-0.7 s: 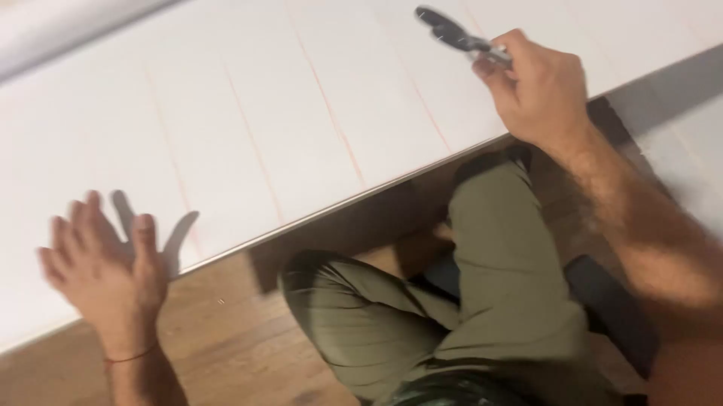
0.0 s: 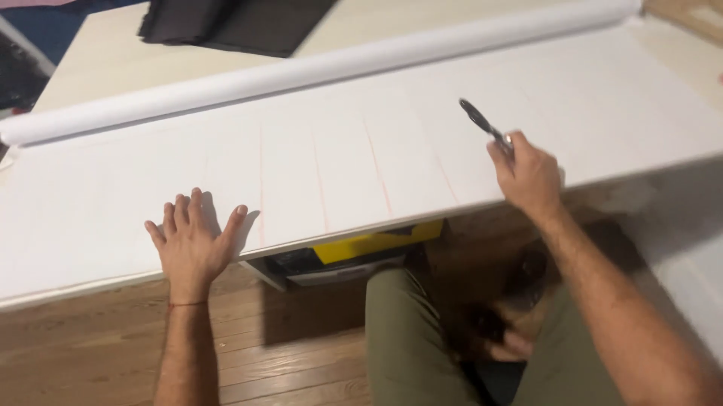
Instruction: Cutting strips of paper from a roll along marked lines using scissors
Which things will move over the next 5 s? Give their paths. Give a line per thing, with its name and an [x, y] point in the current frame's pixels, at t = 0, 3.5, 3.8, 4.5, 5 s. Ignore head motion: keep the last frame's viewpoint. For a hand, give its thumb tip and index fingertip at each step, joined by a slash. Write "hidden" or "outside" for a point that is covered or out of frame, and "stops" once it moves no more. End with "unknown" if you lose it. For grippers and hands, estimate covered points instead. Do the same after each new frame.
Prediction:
black-handled scissors: [495, 133] hidden [430, 186] outside outside
left hand: [244, 205]/[197, 194] [215, 211]/[197, 198] [106, 217]/[71, 181] outside outside

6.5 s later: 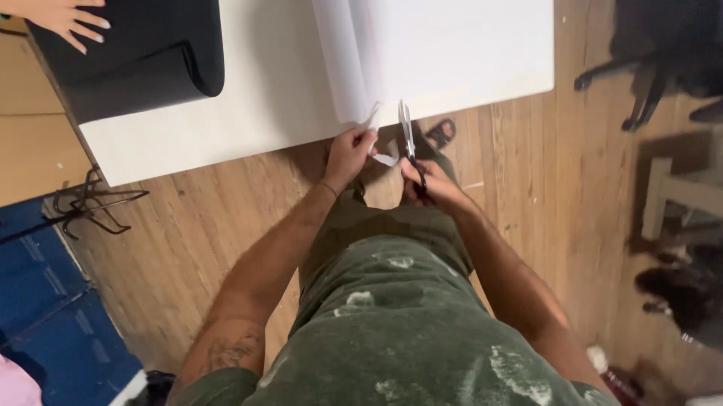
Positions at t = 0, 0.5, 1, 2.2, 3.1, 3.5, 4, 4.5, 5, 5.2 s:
black-handled scissors: [410, 149] [402, 146] [398, 144] [388, 130] [386, 88] [382, 70] [377, 35] [369, 0] outside outside
narrow white paper strip: [373, 138] [380, 132] [377, 136] [384, 138] [385, 142] [386, 145] [384, 139] stops
left hand: [378, 132]/[378, 140] [379, 140]/[376, 138] [378, 146]/[375, 142] [387, 152]/[385, 151] stops
right hand: [402, 158]/[403, 178] [389, 161]/[397, 177] [387, 160]/[396, 175] [371, 143]/[386, 160] [371, 102]/[388, 121] [366, 82]/[383, 102] [357, 50]/[376, 72] [348, 13]/[367, 40] outside/[359, 3] outside

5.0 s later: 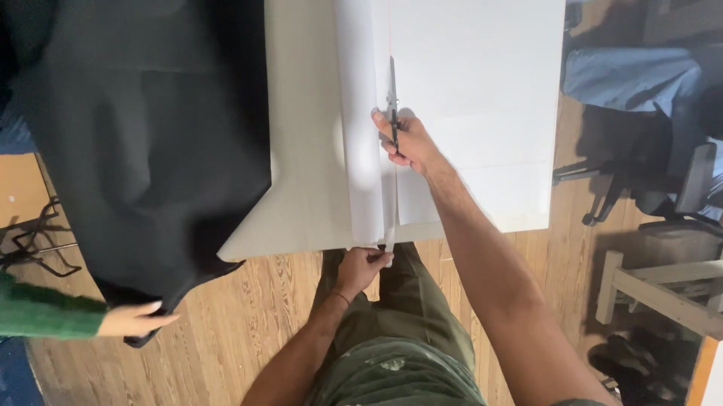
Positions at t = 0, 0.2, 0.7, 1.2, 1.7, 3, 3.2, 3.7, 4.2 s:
black-handled scissors: [393, 104] [394, 89] [394, 63] [398, 48] [389, 15] outside outside outside outside
left hand: [391, 256]/[387, 255] [392, 256]/[388, 256] [389, 257]/[382, 269] [434, 204]/[431, 157] [424, 206]/[424, 158] [426, 212]/[425, 157] [426, 212]/[426, 158] [427, 217]/[425, 163] [420, 207]/[423, 175]
right hand: [373, 112]/[386, 134] [372, 97]/[387, 120] [376, 77]/[374, 86] [374, 54]/[389, 81] [367, 21]/[380, 54] outside outside outside outside

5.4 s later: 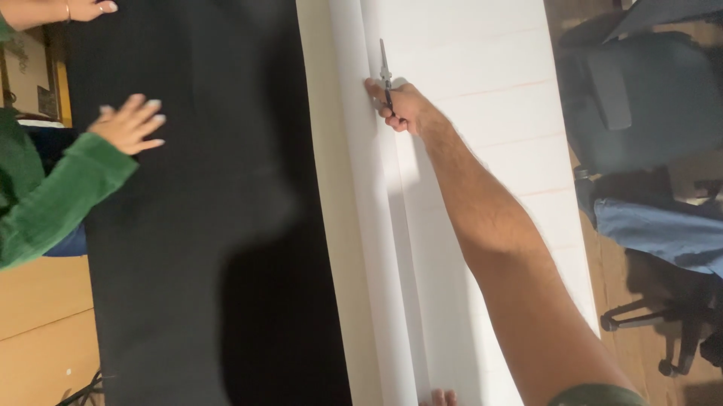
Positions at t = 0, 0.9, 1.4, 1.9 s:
black-handled scissors: [386, 77] [379, 41] [417, 140] [497, 392]
left hand: [132, 139]/[161, 114] [101, 232]/[132, 254] [187, 281]/[214, 300] [435, 391]/[438, 383]
right hand: [364, 82]/[382, 101] [356, 43]/[378, 61] [399, 154]/[404, 166] [477, 400]/outside

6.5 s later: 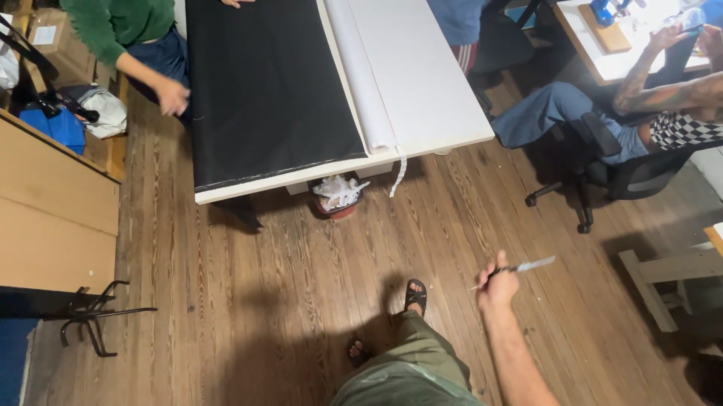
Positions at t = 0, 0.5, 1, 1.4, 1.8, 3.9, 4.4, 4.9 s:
black-handled scissors: [519, 267] [502, 268] [514, 255] [559, 193] [549, 98] outside outside outside
right hand: [503, 252]/[495, 265] [479, 259]/[478, 269] [493, 246]/[493, 260] [538, 191]/[538, 202] [543, 118]/[545, 107] outside outside outside

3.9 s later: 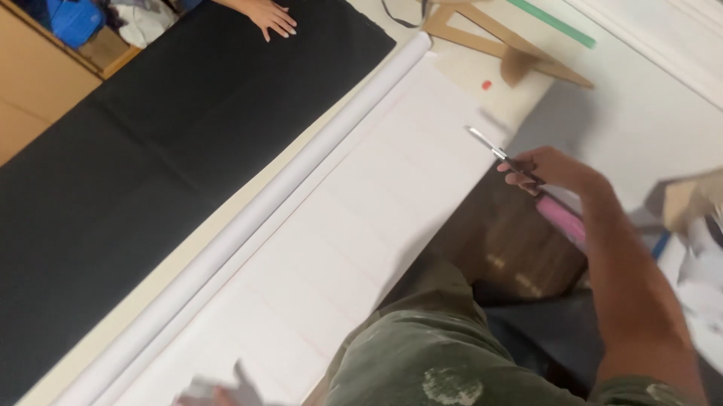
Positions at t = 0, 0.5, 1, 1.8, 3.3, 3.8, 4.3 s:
black-handled scissors: [500, 155] [499, 52] [469, 43] [444, 44] [437, 55] stops
right hand: [507, 182]/[507, 175] [533, 52]/[514, 58] [488, 43]/[481, 46] [466, 40]/[456, 45] [458, 51]/[449, 56] [454, 55]/[445, 58] [448, 56]/[446, 53]

